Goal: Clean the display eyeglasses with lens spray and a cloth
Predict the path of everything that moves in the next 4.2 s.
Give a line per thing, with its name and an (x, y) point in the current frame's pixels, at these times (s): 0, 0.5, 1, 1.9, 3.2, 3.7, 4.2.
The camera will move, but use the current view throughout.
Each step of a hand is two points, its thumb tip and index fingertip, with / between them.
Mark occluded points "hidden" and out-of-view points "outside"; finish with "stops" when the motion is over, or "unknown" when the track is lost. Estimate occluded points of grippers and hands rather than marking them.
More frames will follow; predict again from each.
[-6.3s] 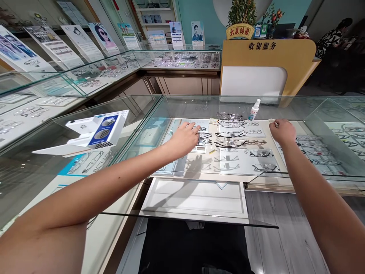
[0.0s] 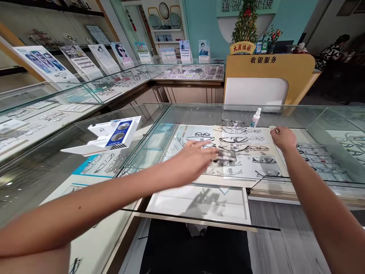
beige cleaning cloth: (277, 131) (276, 130) (276, 130) (170, 170) (166, 132) stops
dark-framed eyeglasses: (225, 158) (206, 130) (206, 130) (210, 130) stops
left hand: (211, 170)/(220, 170) (200, 130)/(201, 135) (203, 130)/(203, 132) (175, 159)/(178, 165) (167, 130)/(167, 134) stops
right hand: (274, 131)/(273, 134) (274, 131)/(272, 133) (274, 131)/(272, 133) (166, 206)/(159, 180) unknown

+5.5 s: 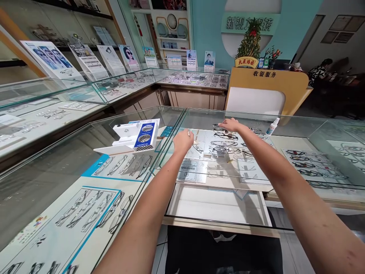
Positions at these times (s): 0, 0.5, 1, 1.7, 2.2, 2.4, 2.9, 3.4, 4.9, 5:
beige cleaning cloth: (189, 134) (189, 133) (189, 134) (189, 134) (190, 133) (189, 133) (187, 133) (177, 133) (184, 144) (183, 147)
thin wire-frame eyeglasses: (197, 148) (197, 148) (197, 148) (197, 145) (197, 144) (194, 150) (200, 195) (200, 146) (199, 139) (199, 139)
left hand: (190, 132)/(189, 135) (191, 132)/(189, 135) (190, 132)/(189, 135) (190, 133)/(188, 136) (191, 133)/(189, 136) (191, 133)/(189, 136) (188, 132)/(188, 136) (174, 128)/(175, 131) (183, 138)/(178, 133) (190, 147)/(185, 134)
right hand: (218, 124)/(222, 128) (205, 148)/(210, 146) (205, 184)/(203, 182) (200, 146)/(197, 145) (193, 147)/(192, 145) (194, 150)/(193, 147) (206, 200)/(203, 201) (197, 143)/(197, 150) (304, 158)/(305, 165) (305, 157)/(304, 165)

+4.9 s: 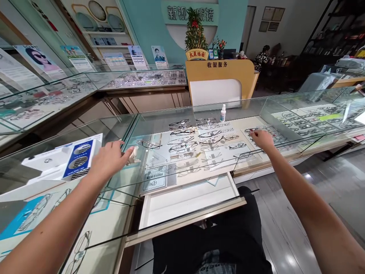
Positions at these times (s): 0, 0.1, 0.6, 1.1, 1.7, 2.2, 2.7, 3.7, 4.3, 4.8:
beige cleaning cloth: (132, 155) (123, 160) stops
thin black-rimmed eyeglasses: (211, 142) (211, 142) (211, 142) (211, 142) (211, 142) (211, 142) (211, 142) (207, 132) (185, 120) (191, 100)
white wooden drawer: (188, 201) (188, 201) (191, 193) (193, 193) (192, 186) (194, 185) (194, 185) hidden hidden hidden
left hand: (132, 148)/(124, 144) (141, 156)/(131, 144) (172, 212)/(181, 177) (177, 190)/(175, 170) (174, 176)/(174, 171) (173, 172)/(173, 173) (202, 149)/(199, 150) (206, 133)/(205, 137) (187, 121)/(183, 125) (192, 102)/(190, 106)
right hand: (251, 133)/(253, 140) (251, 133)/(253, 139) (252, 133)/(255, 140) (253, 134)/(255, 140) (254, 134)/(255, 140) (253, 134)/(255, 140) (254, 133)/(255, 140) (256, 135)/(255, 138) (248, 131)/(250, 137) (196, 115)/(190, 102)

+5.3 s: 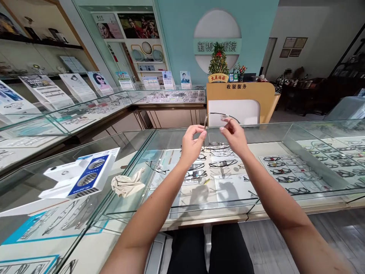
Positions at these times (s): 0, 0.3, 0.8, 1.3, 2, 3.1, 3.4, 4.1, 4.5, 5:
small white spray bottle: (240, 140) (240, 140) (240, 140) (240, 138) (195, 135) (183, 148) (182, 146) (181, 147) (178, 145) (164, 142)
thin black-rimmed eyeglasses: (212, 123) (230, 135) (254, 120) (275, 126) (240, 125) (192, 147) (194, 143) (201, 139) stops
left hand: (206, 131)/(205, 134) (220, 132)/(219, 135) (249, 115)/(246, 123) (243, 144)/(241, 136) (202, 131)/(202, 131) (186, 137)/(183, 155) (184, 135)/(183, 155) (184, 136)/(182, 155) (179, 133)/(181, 151) (168, 147)/(166, 144)
right hand: (220, 128)/(219, 121) (215, 139)/(215, 138) (245, 118)/(239, 122) (274, 117)/(266, 116) (243, 120)/(236, 125) (191, 150)/(189, 158) (194, 146)/(191, 153) (200, 139)/(197, 143) (201, 139)/(197, 143) (203, 137)/(200, 141)

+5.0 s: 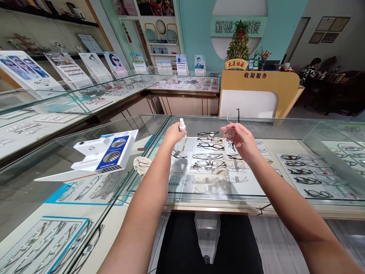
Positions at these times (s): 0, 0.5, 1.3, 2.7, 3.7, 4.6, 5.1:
beige cleaning cloth: (143, 164) (143, 164) (154, 166) (218, 110) (243, 108) (230, 111) (237, 113)
thin black-rimmed eyeglasses: (233, 126) (236, 125) (234, 126) (232, 75) (264, 48) (246, 56) (245, 59)
left hand: (185, 133)/(184, 131) (186, 131)/(179, 120) (160, 161)/(154, 162) (227, 70)/(222, 76) (248, 76)/(237, 85) (243, 80)/(236, 82) (250, 90)/(246, 82)
right hand: (234, 124)/(228, 129) (237, 122)/(230, 127) (236, 124)/(230, 127) (234, 69)/(225, 77) (261, 48)/(244, 65) (252, 56)/(237, 70) (250, 57)/(237, 70)

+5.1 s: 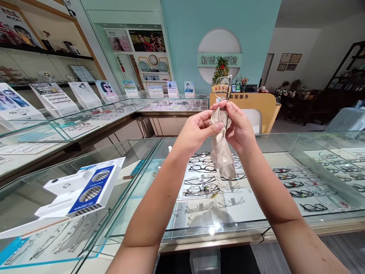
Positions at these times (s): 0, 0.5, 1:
beige cleaning cloth: (221, 145) (216, 143) (203, 141)
thin black-rimmed eyeglasses: (223, 100) (216, 103) (212, 109)
left hand: (230, 125)/(227, 115) (212, 106)/(215, 116) (212, 106)/(202, 123)
right hand: (226, 100)/(218, 106) (214, 106)/(206, 108) (217, 113)/(214, 117)

